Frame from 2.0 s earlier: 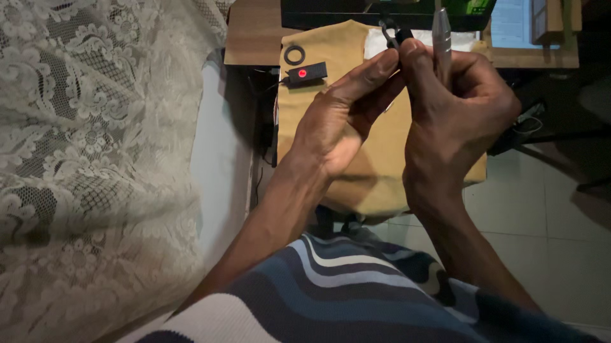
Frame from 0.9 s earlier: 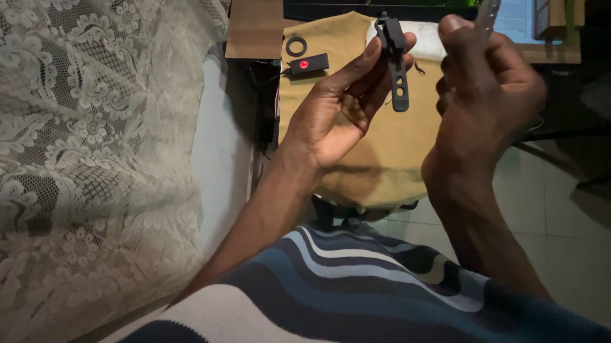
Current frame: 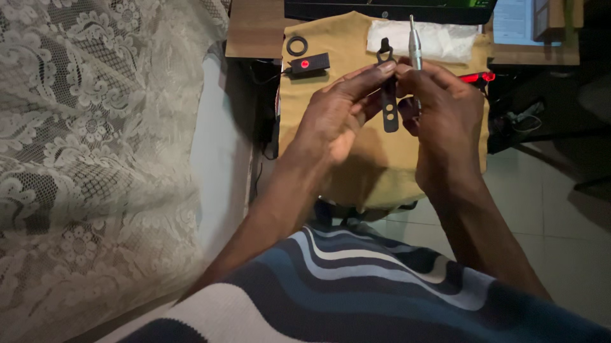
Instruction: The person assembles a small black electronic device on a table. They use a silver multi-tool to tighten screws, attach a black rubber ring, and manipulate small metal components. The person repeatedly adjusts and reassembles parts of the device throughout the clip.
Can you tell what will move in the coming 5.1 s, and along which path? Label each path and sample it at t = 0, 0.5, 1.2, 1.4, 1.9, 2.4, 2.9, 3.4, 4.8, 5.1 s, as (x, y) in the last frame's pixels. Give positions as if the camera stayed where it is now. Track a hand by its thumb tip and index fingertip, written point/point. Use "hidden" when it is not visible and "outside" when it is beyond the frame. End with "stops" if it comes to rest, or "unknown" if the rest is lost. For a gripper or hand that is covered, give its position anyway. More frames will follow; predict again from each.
black rubber strap mount: (388, 84) (404, 72) (379, 76) (382, 80) (381, 82) (360, 86) stops
silver precision screwdriver: (416, 63) (433, 53) (483, 56) (464, 66) (448, 74) (410, 79) (395, 85) (379, 84) (378, 83) (394, 79)
left hand: (378, 74)/(387, 68) (378, 67)/(396, 62) (355, 70)/(381, 66) (356, 74)/(378, 66) (356, 76)/(371, 68) (345, 77)/(357, 70) (339, 82)/(350, 77) (341, 84)/(348, 77) (342, 81)/(353, 78) (344, 79)/(355, 78)
right hand: (404, 76)/(397, 72) (416, 67)/(411, 68) (461, 55)/(470, 38) (440, 58)/(448, 46) (428, 70)/(432, 58) (394, 81)/(397, 71) (378, 88)/(383, 80) (382, 88)/(387, 87) (379, 90)/(392, 93) (387, 92)/(390, 69)

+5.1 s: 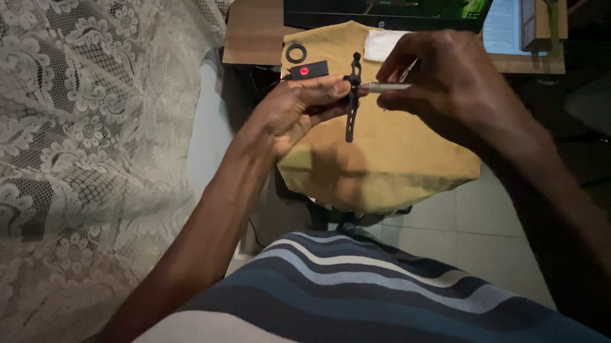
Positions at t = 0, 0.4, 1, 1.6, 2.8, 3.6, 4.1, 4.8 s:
black rubber strap mount: (353, 94) (361, 72) (361, 77) (359, 76) (361, 79) (357, 91) stops
silver precision screwdriver: (390, 87) (413, 60) (410, 68) (425, 54) (424, 56) (418, 64) (413, 67) (412, 74)
left hand: (340, 86)/(351, 85) (344, 66)/(361, 59) (345, 72)/(358, 62) (342, 65)/(362, 64) (349, 72)/(360, 64) (346, 81)/(359, 80) (345, 81)/(353, 76) (343, 84)/(354, 82)
right hand: (383, 99)/(385, 76) (401, 66)/(403, 55) (392, 69)/(400, 58) (405, 67)/(409, 43) (400, 58)/(409, 54) (389, 75)/(402, 51) (388, 71)/(401, 60) (387, 89)/(400, 66)

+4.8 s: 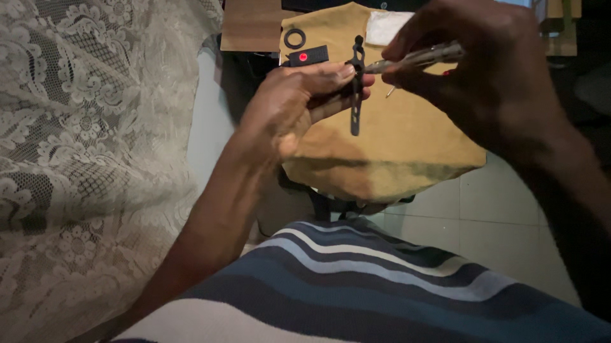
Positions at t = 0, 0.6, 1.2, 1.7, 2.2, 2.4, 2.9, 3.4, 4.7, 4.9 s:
black rubber strap mount: (357, 82) (354, 80) (357, 85) (374, 52) (384, 55) (387, 56) (384, 61) (367, 83) (359, 85) (361, 81)
silver precision screwdriver: (416, 59) (407, 62) (411, 70) (448, 49) (495, 21) (485, 31) (474, 40) (413, 69) (396, 69) (397, 67)
left hand: (344, 71)/(356, 70) (339, 70)/(351, 67) (346, 76)/(355, 74) (346, 39)/(376, 40) (354, 35)/(387, 34) (359, 34)/(388, 40) (367, 46)/(390, 43) (356, 72)/(367, 68) (352, 74)/(362, 75) (353, 69)/(363, 71)
right hand: (390, 75)/(403, 50) (380, 72)/(386, 61) (382, 78)/(383, 62) (447, 54)/(453, 34) (451, 70)/(450, 50) (454, 70)/(448, 52) (443, 58)/(439, 41) (396, 80)/(394, 67) (382, 75)/(381, 65) (384, 72)/(384, 62)

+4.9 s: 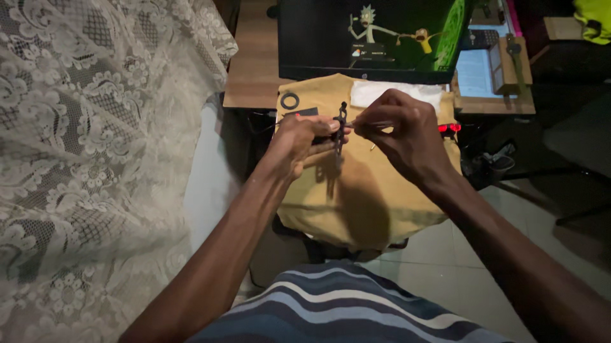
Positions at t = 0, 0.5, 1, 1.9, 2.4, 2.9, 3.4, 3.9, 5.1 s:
black rubber strap mount: (340, 133) (340, 131) (339, 132) (334, 139) (339, 144) (341, 134) (344, 137) (351, 124) (356, 122)
silver precision screwdriver: (370, 125) (368, 122) (366, 125) (379, 126) (403, 128) (391, 136) hidden hidden hidden
left hand: (333, 123)/(341, 124) (332, 123)/(340, 124) (329, 125)/(338, 125) (327, 132)/(332, 134) (331, 136)/(343, 136) (331, 132)/(345, 127) (339, 129)/(354, 124) (344, 117)/(356, 116) (349, 112)/(359, 115)
right hand: (359, 129)/(359, 120) (358, 128)/(354, 120) (358, 132)/(351, 125) (362, 131)/(362, 122) (402, 133)/(410, 127) (388, 144)/(396, 139) (355, 140)/(356, 119) (364, 128)/(363, 109) (371, 122)/(369, 105)

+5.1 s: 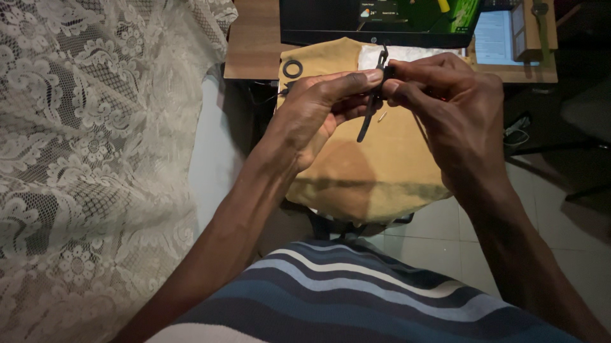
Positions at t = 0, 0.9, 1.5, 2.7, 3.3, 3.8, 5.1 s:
black rubber strap mount: (376, 90) (383, 80) (413, 76) (413, 74) stops
left hand: (369, 78)/(379, 84) (388, 79)/(390, 68) (391, 61)/(398, 51) (417, 58)/(406, 12) (429, 67)/(415, 16) (425, 68)/(410, 22) (419, 63)/(411, 15)
right hand: (394, 89)/(391, 70) (409, 75)/(396, 66) (430, 71)/(404, 69) (444, 55)/(421, 58) (447, 57)/(428, 61) (440, 47)/(419, 53) (439, 48)/(411, 51)

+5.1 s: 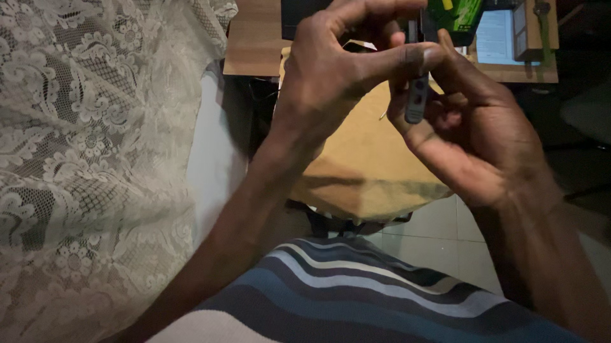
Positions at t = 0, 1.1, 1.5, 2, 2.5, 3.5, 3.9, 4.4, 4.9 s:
black rubber strap mount: (418, 67) (420, 55) (384, 102) (359, 110) (358, 109) (353, 104) (356, 105) (355, 111) (352, 115)
silver precision screwdriver: hidden hidden hidden (419, 102) (427, 88) (401, 98) stops
left hand: (425, 60)/(418, 11) (397, 48)/(389, 37) (363, 92)/(374, 89) (338, 107)/(358, 104) (336, 110)/(355, 99) (332, 108)/(350, 85) (333, 111)/(348, 87) (335, 104)/(353, 93) (338, 104)/(350, 99)
right hand: (446, 45)/(416, 48) (452, 48)/(428, 47) (385, 106)/(386, 95) (418, 108)/(428, 90) (431, 91)/(426, 88) (386, 104)/(389, 91) (387, 105)/(392, 89) (394, 108)/(391, 94) (390, 113)/(382, 99)

